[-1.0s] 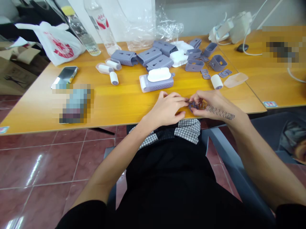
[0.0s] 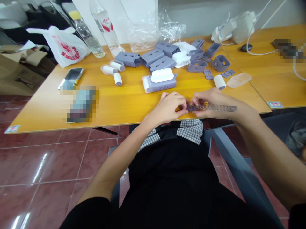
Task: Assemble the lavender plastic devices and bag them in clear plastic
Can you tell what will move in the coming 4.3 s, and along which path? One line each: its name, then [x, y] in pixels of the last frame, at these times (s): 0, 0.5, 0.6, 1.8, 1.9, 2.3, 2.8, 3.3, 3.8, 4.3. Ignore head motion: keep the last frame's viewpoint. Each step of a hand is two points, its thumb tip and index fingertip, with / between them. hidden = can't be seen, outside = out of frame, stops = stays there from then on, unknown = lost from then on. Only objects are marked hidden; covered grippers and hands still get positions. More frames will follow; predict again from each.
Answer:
metal coil spring: [214, 107] [201, 106] [200, 106] [212, 106] [211, 107] [206, 106] [209, 107] [212, 108] [215, 107] [212, 117]
small lavender slotted plate: [191, 108] [184, 106] [184, 106] [185, 107] [187, 107] [185, 107] [186, 108] stops
left hand: [187, 111]/[184, 111] [184, 110]/[184, 103] [185, 110]/[183, 103] [185, 111]/[182, 107] [184, 111]/[181, 107] [184, 111]/[178, 109] [184, 112]/[182, 111] [179, 111]/[183, 113] stops
right hand: [193, 114]/[198, 109] [192, 110]/[192, 106] [192, 110]/[192, 106] [191, 111]/[197, 106] [192, 111]/[195, 106] [190, 111]/[192, 107] unknown

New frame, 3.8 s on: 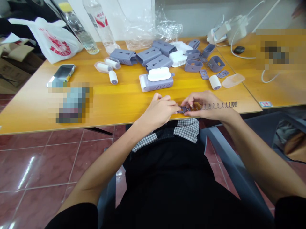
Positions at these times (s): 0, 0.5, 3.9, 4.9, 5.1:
metal coil spring: [211, 106] [208, 116] hidden [206, 116] [205, 114]
small lavender slotted plate: [184, 109] [182, 109] [180, 109] [184, 98] [184, 99]
left hand: [176, 110]/[179, 114] [177, 111]/[178, 113] [180, 114]/[177, 107] [180, 104]/[184, 101] [180, 105]/[184, 102]

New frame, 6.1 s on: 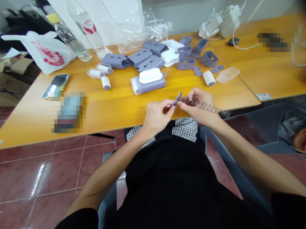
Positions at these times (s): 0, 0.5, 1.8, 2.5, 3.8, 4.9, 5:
metal coil spring: [205, 106] [199, 110] [197, 115] [196, 113] [194, 111] [194, 114] [194, 115]
right hand: [177, 103]/[188, 101] [176, 104]/[189, 104] [176, 104]/[186, 103] [178, 106]/[180, 106] [177, 106]/[178, 106] stops

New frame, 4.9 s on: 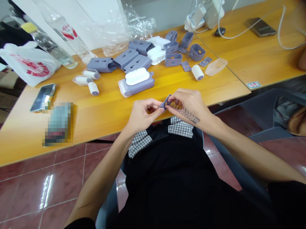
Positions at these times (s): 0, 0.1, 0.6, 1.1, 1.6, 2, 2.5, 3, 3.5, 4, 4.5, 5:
metal coil spring: [184, 112] [184, 113] [183, 112] [178, 97] [173, 91] [172, 83] [170, 82] [164, 83] [162, 84] [159, 80] [160, 76] [160, 76]
small lavender slotted plate: [165, 102] [166, 102] [166, 101] [161, 99] [157, 102] [159, 103] [158, 103] [158, 101] [158, 97] [161, 93] stops
small lavender slotted plate: [186, 66] [186, 66] [186, 66] [186, 66] [186, 66] [186, 66] [186, 66] [186, 66] [186, 66] [186, 66] [186, 66] [180, 74]
left hand: [165, 110]/[165, 109] [165, 110]/[166, 108] [166, 107]/[166, 103] [160, 104]/[162, 98] [160, 108]/[162, 100] [161, 108]/[162, 104] [161, 108]/[161, 106] [159, 105]/[161, 101] [156, 101]/[159, 98] stops
right hand: [167, 106]/[168, 106] [167, 106]/[168, 107] [166, 107]/[168, 99] [162, 107]/[166, 101] [163, 103]/[165, 99] [164, 102]/[167, 99] [162, 103]/[165, 99] [162, 101]/[164, 95] [161, 95]/[161, 93] [166, 96]/[164, 92] [182, 76]/[181, 73] [181, 79]/[185, 81]

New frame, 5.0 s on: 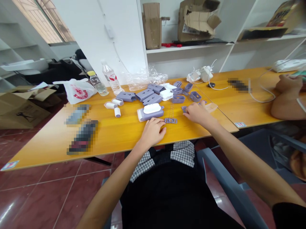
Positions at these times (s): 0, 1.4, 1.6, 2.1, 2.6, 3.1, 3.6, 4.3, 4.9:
metal coil spring: [170, 110] [170, 110] [169, 110] [170, 116] [171, 113] [170, 114] [170, 115] [171, 118] [169, 122]
small lavender slotted plate: [171, 120] [171, 120] [171, 120] [169, 129] [170, 123] [169, 124] [170, 125] [170, 129] [166, 134]
small lavender slotted plate: [185, 109] [180, 101] [179, 99] [177, 102] [177, 111] stops
lavender end cap with oval hole: [195, 97] [195, 97] [195, 97] [195, 97] [195, 97] [194, 96] [193, 92] [172, 103] [171, 104]
left hand: [165, 128]/[167, 125] [169, 111]/[166, 103] [172, 109]/[172, 104] [174, 111]/[175, 109] [173, 111]/[174, 108] [171, 112]/[173, 109] [172, 113]/[174, 109] [174, 113]/[176, 111] [173, 112]/[175, 116]
right hand: [185, 113]/[188, 114] [177, 108]/[177, 99] [178, 103]/[177, 98] [178, 100]/[177, 102] [178, 110]/[175, 111] [190, 100]/[192, 98] [194, 99]/[195, 89] [175, 108]/[176, 103] [176, 105]/[175, 99]

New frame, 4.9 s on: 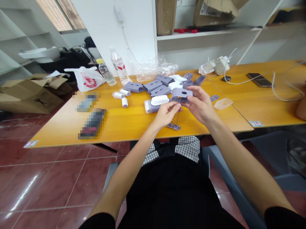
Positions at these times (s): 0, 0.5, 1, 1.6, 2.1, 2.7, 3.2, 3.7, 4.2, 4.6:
metal coil spring: [177, 114] [174, 117] [173, 118] [178, 111] [186, 108] [183, 109] [189, 101] [186, 98] stops
small lavender slotted plate: [174, 127] [171, 129] [170, 130] [174, 121] [181, 118] [175, 117] [180, 107] [176, 103] stops
lavender end cap with oval hole: [182, 95] [180, 97] [178, 98] [184, 96] [195, 95] [195, 98] [203, 92] [202, 89] [204, 86] [201, 87]
lavender device body with white brush: [157, 104] [157, 104] [157, 104] [157, 104] [162, 102] [158, 107] [159, 106] [162, 107] stops
left hand: [183, 104]/[183, 109] [181, 102]/[182, 110] [178, 100]/[180, 107] [183, 101]/[183, 103] [164, 109]/[164, 95] [156, 117]/[158, 97] [157, 117]/[157, 96] [162, 120]/[160, 98] stops
right hand: [186, 96]/[186, 90] [185, 98]/[185, 92] [181, 101]/[183, 94] [184, 104]/[187, 93] [192, 104]/[195, 89] [194, 101]/[195, 92] [203, 94]/[202, 91] [203, 90]/[204, 89] [202, 90]/[204, 84] [198, 91]/[200, 84]

